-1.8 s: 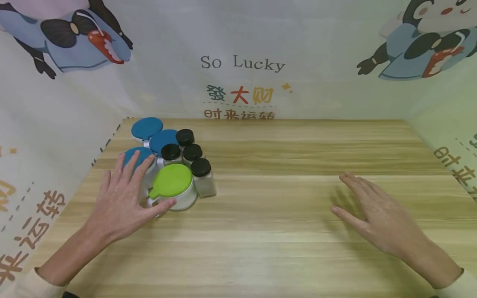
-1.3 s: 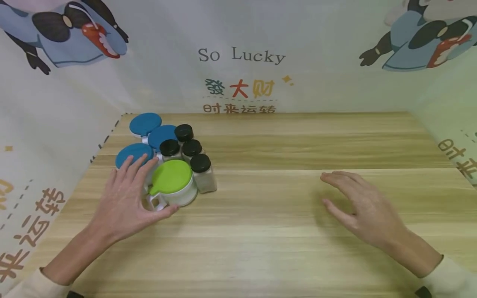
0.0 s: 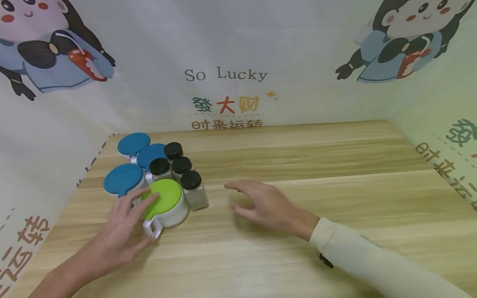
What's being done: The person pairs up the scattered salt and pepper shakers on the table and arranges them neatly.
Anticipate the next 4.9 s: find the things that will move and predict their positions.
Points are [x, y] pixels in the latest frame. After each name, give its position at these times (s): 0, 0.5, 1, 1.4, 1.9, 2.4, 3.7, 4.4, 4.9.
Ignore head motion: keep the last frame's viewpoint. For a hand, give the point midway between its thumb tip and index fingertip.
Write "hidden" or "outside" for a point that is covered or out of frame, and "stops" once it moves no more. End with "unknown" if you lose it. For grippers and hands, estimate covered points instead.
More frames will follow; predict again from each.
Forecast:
white seasoning pot with green lid: [165, 203] [168, 205] [166, 210] [167, 210] [169, 213] [179, 210] [198, 194] [219, 195] [233, 193]
black-capped shaker of white seasoning: [194, 190] [194, 190] [194, 191] [193, 192] [199, 194] [209, 197] [258, 184] [280, 183] [286, 182]
left hand: [159, 213] [164, 215] [164, 216] [168, 212] [173, 215] [182, 212] [200, 198] [221, 199] [233, 194]
right hand: [224, 192] [194, 186] [190, 189] [189, 186] [194, 186] [202, 190] [250, 177] [271, 176] [276, 176]

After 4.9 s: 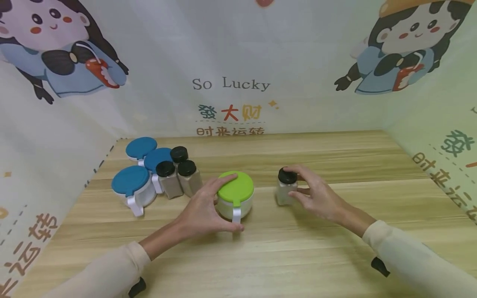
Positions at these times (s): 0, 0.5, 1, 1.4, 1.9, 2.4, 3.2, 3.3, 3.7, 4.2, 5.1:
white seasoning pot with green lid: [236, 195] [248, 186] [253, 178] [263, 174] [274, 164] [281, 161] [296, 159] [298, 158] [305, 157] [307, 158] [300, 160]
black-capped shaker of white seasoning: [286, 186] [292, 184] [296, 175] [297, 170] [303, 165] [308, 164] [320, 159] [321, 158] [326, 157] stops
left hand: [236, 196] [247, 188] [251, 180] [259, 176] [268, 167] [275, 164] [289, 163] [290, 163] [297, 163] [300, 162] [284, 134]
right hand: [277, 180] [282, 176] [286, 168] [287, 163] [293, 159] [298, 158] [309, 153] [309, 153] [315, 151] [318, 151] [314, 128]

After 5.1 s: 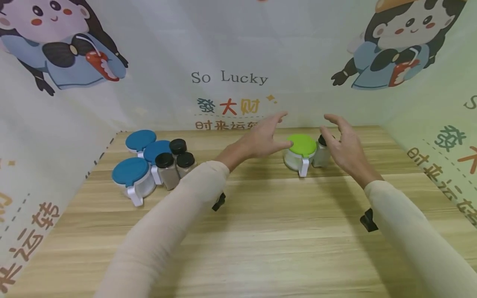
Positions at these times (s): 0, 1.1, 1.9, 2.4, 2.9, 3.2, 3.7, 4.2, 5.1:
white seasoning pot with blue lid: [134, 178] [134, 178] [134, 178] [134, 178] [134, 177] [134, 178] [134, 179] [129, 180] [125, 194]
black-capped square shaker of brown seasoning: [187, 166] [187, 166] [187, 166] [187, 166] [188, 170] [196, 170] [201, 171] [211, 171] [223, 173]
left hand: [281, 128] [229, 107] [151, 111] [130, 147] [139, 173] [141, 176] [141, 177] [138, 176] [136, 189]
right hand: [311, 122] [257, 120] [216, 139] [194, 157] [191, 165] [195, 166] [195, 165] [203, 166] [216, 168]

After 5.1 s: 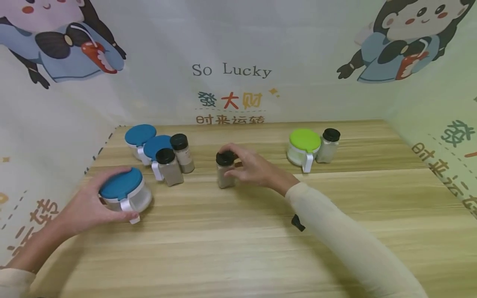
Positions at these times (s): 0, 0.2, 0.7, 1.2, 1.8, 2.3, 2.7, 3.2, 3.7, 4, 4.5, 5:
white seasoning pot with blue lid: [126, 191] [131, 197] [163, 209] [190, 196] [207, 197] [214, 185] [220, 180] [232, 172] [241, 163] [242, 156] [242, 153] [241, 152]
black-capped square shaker of brown seasoning: [226, 170] [229, 168] [235, 170] [236, 173] [243, 177] [244, 172] [245, 175] [257, 170] [264, 161] [265, 155] [264, 151] [263, 149]
left hand: [136, 186] [141, 192] [170, 205] [197, 193] [212, 193] [218, 183] [222, 177] [232, 171] [240, 163] [241, 157] [241, 153] [240, 151]
right hand: [218, 164] [221, 164] [226, 164] [229, 166] [234, 168] [236, 164] [236, 166] [247, 163] [253, 154] [254, 148] [254, 144] [253, 140]

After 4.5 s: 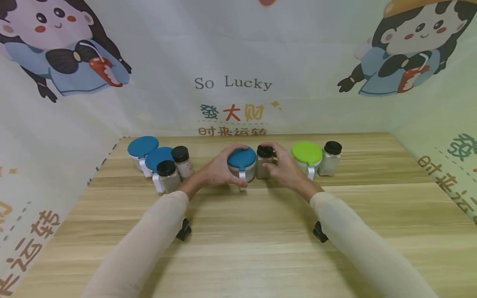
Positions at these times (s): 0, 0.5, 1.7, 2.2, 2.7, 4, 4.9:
white seasoning pot with blue lid: [145, 153] [145, 153] [145, 153] [145, 153] [145, 153] [133, 163] [128, 169]
black-capped square shaker of brown seasoning: [169, 177] [169, 177] [169, 177] [169, 177] [169, 177] [184, 191] [190, 189]
left hand: [242, 164] [241, 162] [220, 125] [174, 118] [144, 129] [140, 160] [139, 166]
right hand: [255, 154] [254, 151] [239, 140] [218, 145] [183, 172] [180, 182] [186, 181]

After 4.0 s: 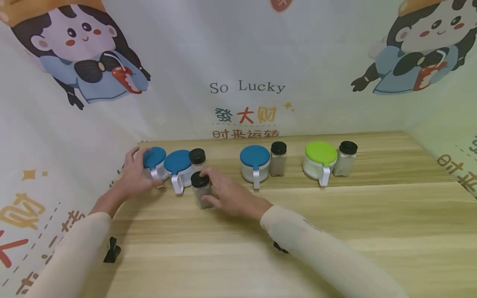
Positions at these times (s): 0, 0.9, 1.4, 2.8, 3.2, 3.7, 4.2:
white seasoning pot with blue lid: [155, 164] [150, 170] [142, 180] [219, 219] [243, 219] [266, 214] [293, 213]
black-capped square shaker of brown seasoning: [203, 190] [208, 189] [212, 187] [259, 210] [280, 215] [297, 210] [324, 212]
left hand: [158, 162] [157, 168] [151, 176] [221, 220] [243, 220] [263, 216] [289, 215]
right hand: [197, 182] [203, 182] [206, 181] [250, 205] [269, 208] [285, 205] [310, 206]

